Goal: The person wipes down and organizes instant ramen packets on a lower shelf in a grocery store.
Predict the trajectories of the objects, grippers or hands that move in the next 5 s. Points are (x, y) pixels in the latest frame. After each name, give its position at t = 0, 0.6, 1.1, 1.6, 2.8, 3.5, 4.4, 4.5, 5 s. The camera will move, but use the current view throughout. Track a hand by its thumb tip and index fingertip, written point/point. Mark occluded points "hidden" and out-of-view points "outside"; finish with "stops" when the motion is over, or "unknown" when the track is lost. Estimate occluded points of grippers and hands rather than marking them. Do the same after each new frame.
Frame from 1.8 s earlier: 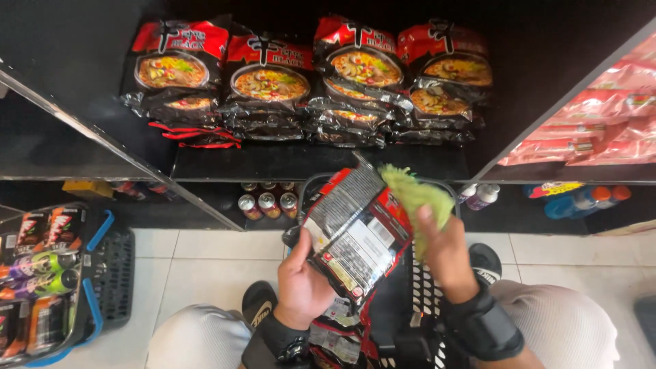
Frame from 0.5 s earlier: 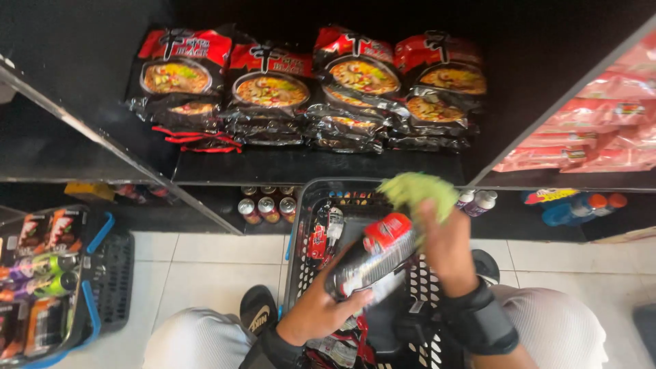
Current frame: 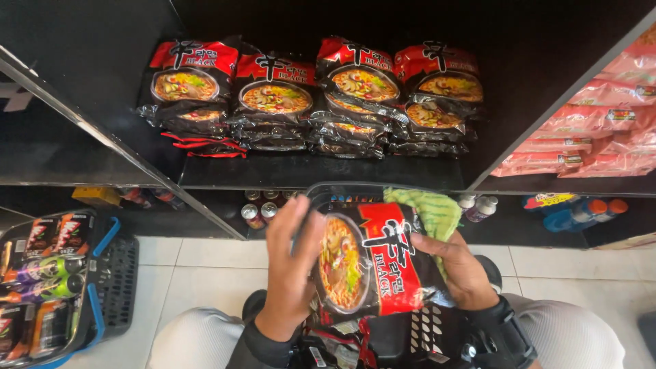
black Shin Ramyun Black packet: (369, 259) (391, 280) (437, 51) (448, 58) (451, 82) stops
green cleaning cloth: (428, 213) (447, 213) (540, 181) (531, 184) (521, 217) (478, 224) (312, 305) (322, 309) (312, 303)
red Shin Ramyun packet with a woman's portrait: (341, 333) (341, 333) (341, 333) (341, 333) (341, 333) (333, 306) (314, 240) (312, 239) (305, 240)
left hand: (337, 257)/(333, 222) (349, 265)/(357, 247) (399, 52)/(401, 51) (435, 58)/(403, 40) unknown
right hand: (416, 234)/(409, 208) (427, 245)/(433, 199) (528, 180)/(548, 154) (523, 185)/(538, 159) (504, 216)/(520, 193) (463, 231)/(467, 208) (324, 328)/(311, 297) (333, 338)/(312, 311) (319, 338)/(306, 316)

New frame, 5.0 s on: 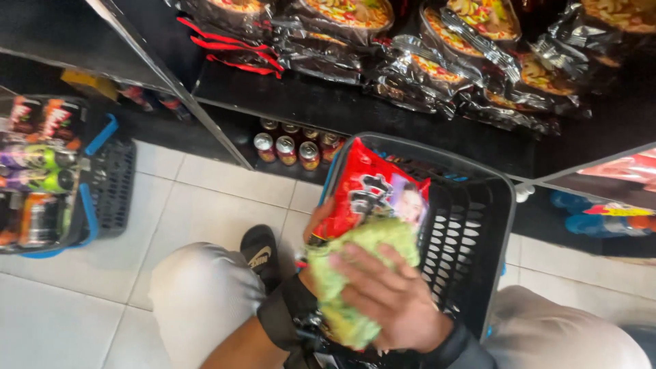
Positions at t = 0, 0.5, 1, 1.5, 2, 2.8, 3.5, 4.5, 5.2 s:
green cleaning cloth: (361, 275) (480, 223) (565, 235) (575, 244) (524, 228) (489, 193) (594, 217) (625, 216) (548, 213)
red Shin Ramyun packet with a woman's portrait: (374, 208) (413, 270) (488, 243) (488, 260) (458, 270) (423, 234) (507, 228) (553, 250) (499, 273)
left hand: (338, 204)/(393, 212) (372, 214)/(399, 230) (193, 286)/(178, 275) (214, 324)/(166, 299) (427, 276)/(433, 229) (365, 218)/(409, 213) (423, 266)/(418, 264) (375, 237)/(375, 242) (470, 326)/(467, 264)
right hand: (364, 313)/(355, 289) (438, 249)/(442, 219) (522, 234)/(528, 207) (521, 241)/(523, 220) (496, 236)/(513, 214) (472, 221)/(478, 189) (573, 208)/(556, 195) (598, 214)/(574, 205) (533, 226)/(513, 216)

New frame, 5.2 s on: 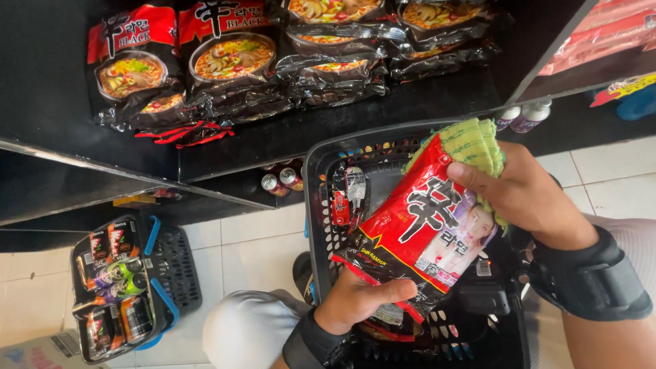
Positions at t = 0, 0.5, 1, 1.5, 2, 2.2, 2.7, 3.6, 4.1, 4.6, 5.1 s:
green cleaning cloth: (466, 149) (458, 152) (457, 152) (459, 149) (516, 118) (508, 121) (499, 126) (385, 198) (405, 169) (400, 166) (376, 245)
red Shin Ramyun packet with a woman's portrait: (425, 228) (421, 230) (420, 229) (418, 229) (403, 219) (400, 217) (400, 217) (388, 220) (396, 237) (387, 228) (370, 195)
left hand: (411, 287)/(412, 228) (413, 282)/(414, 237) (413, 282)/(416, 236) (412, 281)/(415, 236) (401, 278)/(400, 226) (399, 278)/(398, 223) (401, 278)/(398, 224) (394, 276)/(397, 253) (402, 287)/(404, 272) (393, 281)/(395, 256) (316, 227)/(370, 207)
right hand: (453, 169)/(442, 165) (446, 173)/(435, 170) (444, 174)/(434, 170) (448, 165)/(437, 159) (520, 118)/(505, 105) (509, 124)/(495, 112) (499, 130)/(487, 114) (373, 251)/(358, 212) (399, 229)/(380, 186) (397, 212)/(388, 181) (390, 291)/(360, 258)

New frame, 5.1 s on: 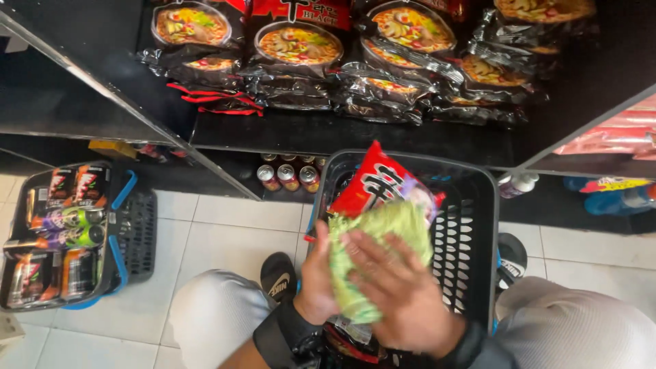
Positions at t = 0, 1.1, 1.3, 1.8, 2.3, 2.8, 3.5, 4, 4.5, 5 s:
green cleaning cloth: (377, 254) (383, 249) (417, 267) (413, 270) (394, 244) (387, 258) (368, 293) stops
red Shin Ramyun packet with a woman's portrait: (381, 205) (361, 179) (341, 186) (337, 187) (335, 184) (336, 186) (337, 190) stops
left hand: (321, 224)/(377, 217) (293, 211)/(341, 190) (270, 208)/(322, 180) (270, 207)/(320, 177) (270, 213)/(322, 182) (274, 213)/(320, 183) (271, 216)/(317, 185) (275, 217)/(322, 186) (277, 219)/(325, 188) (279, 220)/(327, 187)
right hand: (380, 302)/(360, 263) (379, 308)/(367, 276) (411, 283)/(402, 258) (403, 283)/(400, 260) (392, 285)/(388, 265) (385, 289)/(379, 270) (383, 314)/(360, 288) (383, 315)/(360, 288) (386, 317)/(360, 289) (386, 323)/(360, 293)

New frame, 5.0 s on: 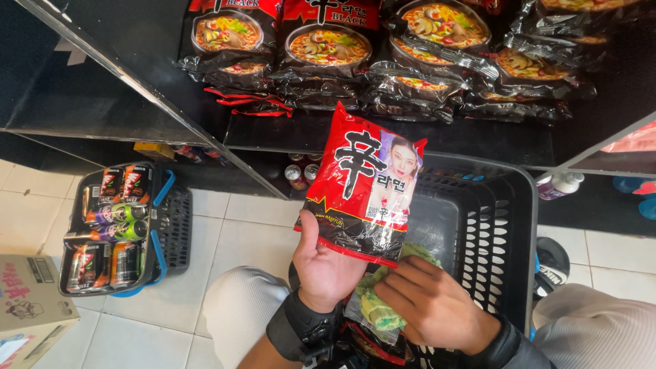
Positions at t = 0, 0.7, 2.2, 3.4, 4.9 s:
green cleaning cloth: (390, 290) (390, 300) (379, 313) stops
right hand: (406, 319)/(380, 286) (412, 322)/(400, 284) (405, 332)/(381, 295) (413, 327)/(390, 285) (404, 333)/(384, 292)

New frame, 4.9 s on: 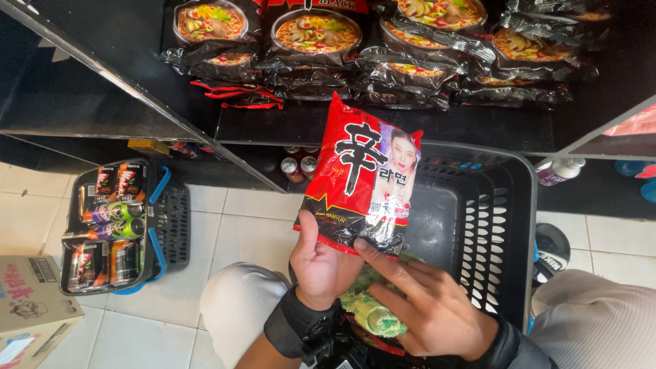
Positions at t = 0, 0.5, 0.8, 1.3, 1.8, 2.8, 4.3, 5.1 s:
green cleaning cloth: (377, 302) (375, 302) (387, 292) (378, 297) (369, 307) (378, 296) stops
right hand: (402, 327)/(380, 286) (400, 322)/(378, 283) (411, 309)/(393, 270) (403, 315)/(384, 277) (390, 330)/(370, 288) (405, 314)/(386, 276) (401, 313)/(384, 276) (398, 312)/(386, 274)

